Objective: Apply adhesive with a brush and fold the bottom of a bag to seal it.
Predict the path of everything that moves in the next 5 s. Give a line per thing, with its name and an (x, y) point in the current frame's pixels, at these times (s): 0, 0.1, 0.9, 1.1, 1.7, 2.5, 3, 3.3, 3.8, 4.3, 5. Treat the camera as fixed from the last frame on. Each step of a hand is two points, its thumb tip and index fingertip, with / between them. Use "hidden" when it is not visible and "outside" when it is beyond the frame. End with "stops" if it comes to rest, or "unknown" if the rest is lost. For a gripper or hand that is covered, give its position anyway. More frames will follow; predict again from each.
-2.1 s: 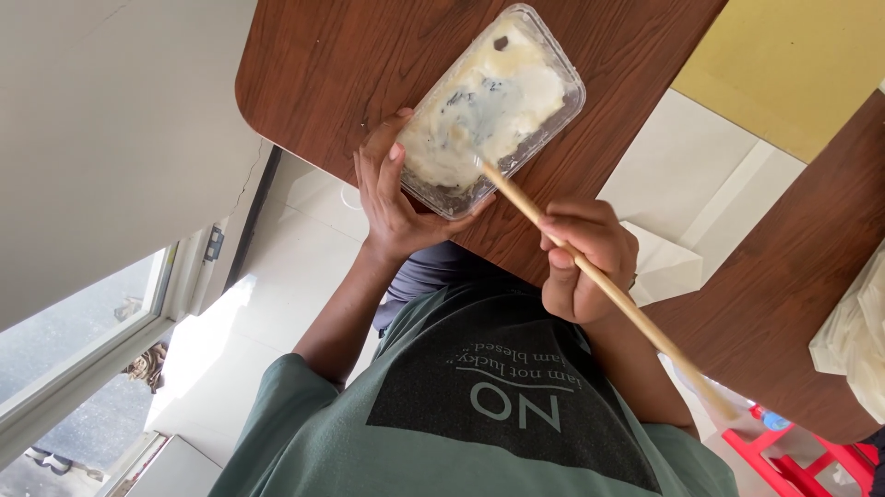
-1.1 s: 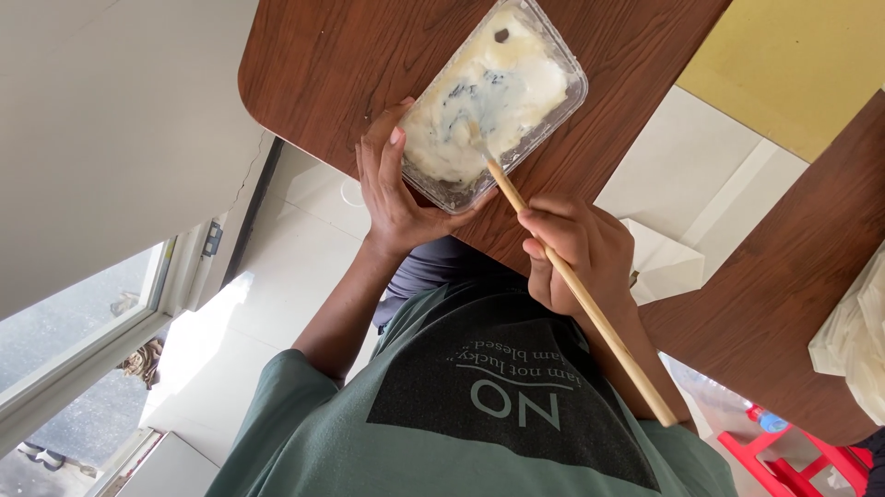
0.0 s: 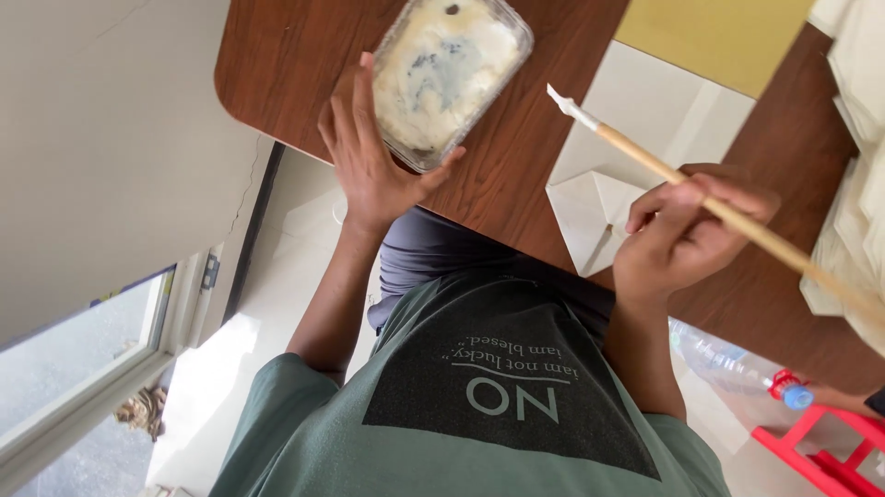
wooden-handled glue brush: (726, 211) (759, 224) (779, 382) (754, 358) (759, 336) (727, 345) (726, 360) (727, 402) (774, 342) (707, 403) (729, 419)
white paper bag: (643, 145) (643, 145) (627, 173) (627, 173) (625, 180) (627, 177) stops
left hand: (466, 148)/(363, 65) (467, 144)/(370, 62) (591, 234)/(616, 208) (584, 224)/(616, 205) (578, 221)/(616, 204) (568, 219)/(613, 203) (567, 222)/(615, 205) (567, 220)/(618, 206) (573, 219)/(617, 206) stops
right hand: (697, 179)/(701, 187) (757, 211)/(735, 209) (712, 336)/(688, 317) (691, 316)/(673, 299) (675, 298)/(655, 283) (662, 295)/(644, 280) (654, 310)/(643, 299) (682, 348)/(668, 328) (755, 329)/(722, 319) (669, 351)/(663, 335) (689, 377)/(671, 352)

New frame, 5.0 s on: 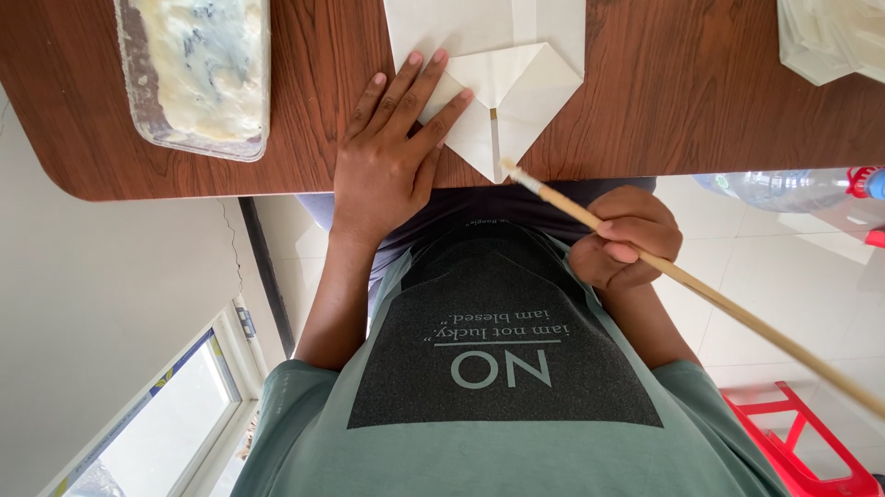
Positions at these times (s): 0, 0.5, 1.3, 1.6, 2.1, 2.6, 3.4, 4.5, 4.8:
wooden-handled glue brush: (684, 279) (688, 266) (679, 233) (691, 204) (353, 115) (180, 82) (191, 29) stops
white paper bag: (487, 44) (487, 46) (486, 40) (481, 30) outside outside outside (478, 13) (477, 6)
left hand: (433, 129)/(469, 88) (430, 130)/(469, 87) (432, 126)/(468, 87) (427, 129)/(442, 89) (288, 163)/(270, 161) (130, 110)/(138, 107) (286, 152)/(277, 135) (464, 155)/(454, 133) (452, 131)/(440, 135)
right hand: (629, 248)/(610, 226) (631, 243)/(606, 223) (585, 205)/(566, 194) (668, 190)/(657, 185) (347, 130)/(369, 144) (199, 12)/(194, 11) (418, 128)/(424, 121) (506, 169)/(501, 162) (510, 128)/(509, 109)

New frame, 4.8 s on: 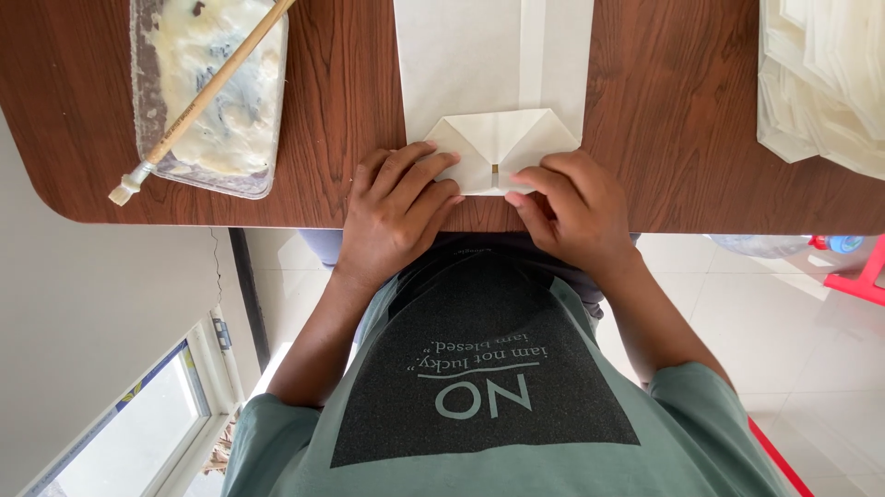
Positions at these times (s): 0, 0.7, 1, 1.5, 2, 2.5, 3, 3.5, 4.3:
white paper bag: (495, 80) (491, 78) (492, 75) (488, 74) (488, 76) (489, 76) (495, 70) (490, 151) (465, 216)
yellow cardboard template: outside outside outside outside outside outside outside outside (147, 56)
left hand: (463, 188)/(451, 191) (451, 188)/(443, 193) (456, 184)/(441, 190) (447, 179)/(473, 166) (447, 182)/(481, 156) (466, 171)/(462, 105) (484, 218)/(476, 178) (465, 260)/(484, 252) (235, 284)/(184, 194)
right hand: (518, 191)/(517, 173) (520, 187)/(521, 185) (513, 177)/(522, 171) (504, 165)/(518, 164) (515, 175)/(533, 157) (501, 151)/(514, 111) (502, 202)/(513, 186) (519, 264)/(527, 297) (535, 298)/(526, 309)

